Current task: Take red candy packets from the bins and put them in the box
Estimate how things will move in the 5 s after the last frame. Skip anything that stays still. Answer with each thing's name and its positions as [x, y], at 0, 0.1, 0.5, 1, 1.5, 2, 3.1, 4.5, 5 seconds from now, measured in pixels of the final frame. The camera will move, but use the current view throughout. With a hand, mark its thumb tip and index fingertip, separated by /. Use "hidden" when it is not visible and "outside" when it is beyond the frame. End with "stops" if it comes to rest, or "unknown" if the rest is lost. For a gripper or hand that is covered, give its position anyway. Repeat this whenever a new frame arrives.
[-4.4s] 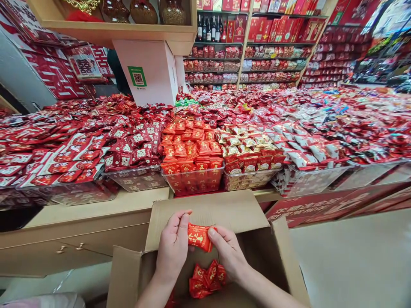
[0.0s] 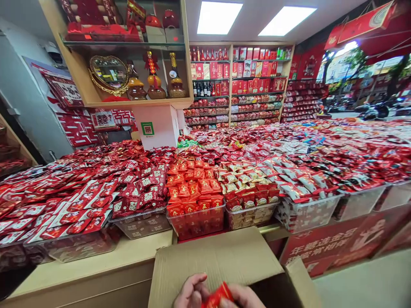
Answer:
red candy packet with gold 五福临门 lettering: hidden [212, 286] [214, 273] [222, 293] [219, 279] [212, 264] [216, 272] [184, 265] [194, 264]

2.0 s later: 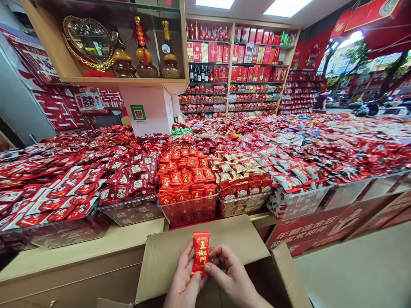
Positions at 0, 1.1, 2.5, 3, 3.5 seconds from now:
red candy packet with gold 五福临门 lettering: [201, 252] [205, 260] [173, 253] [184, 253] [196, 252]
left hand: [200, 264]/[193, 240] [210, 273]/[196, 242] [174, 264]/[166, 241] unknown
right hand: [205, 265]/[209, 262] [209, 250]/[213, 256] [203, 148]/[206, 147] [197, 154]/[199, 151] [194, 248]/[193, 240]

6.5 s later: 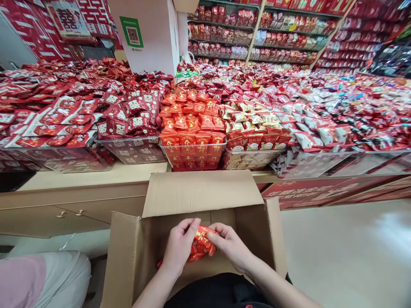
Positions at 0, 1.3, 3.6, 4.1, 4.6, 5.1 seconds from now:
red candy packet with gold lettering: [202, 238] [199, 198] hidden hidden hidden hidden
red candy packet with gold 乔迁之喜 lettering: hidden hidden hidden hidden [190, 231] [184, 204]
left hand: [200, 221]/[203, 224] [201, 196]/[203, 190] unknown
right hand: [207, 236]/[208, 240] [216, 186]/[215, 192] [195, 184]/[193, 183] unknown

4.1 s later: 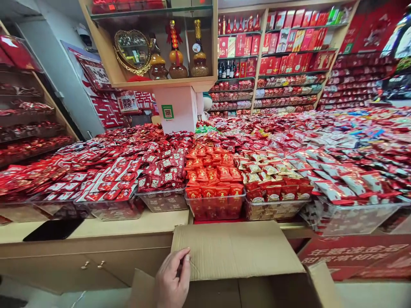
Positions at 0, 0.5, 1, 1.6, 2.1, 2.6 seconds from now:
red candy packet with gold 乔迁之喜 lettering: hidden [224, 306] [217, 267] [224, 272] [230, 267] [230, 254]
left hand: [188, 258]/[191, 251] outside/[228, 289] [203, 253]/[215, 258] [213, 264]/[215, 253] [229, 273]/[231, 255] [231, 263]/[232, 252]

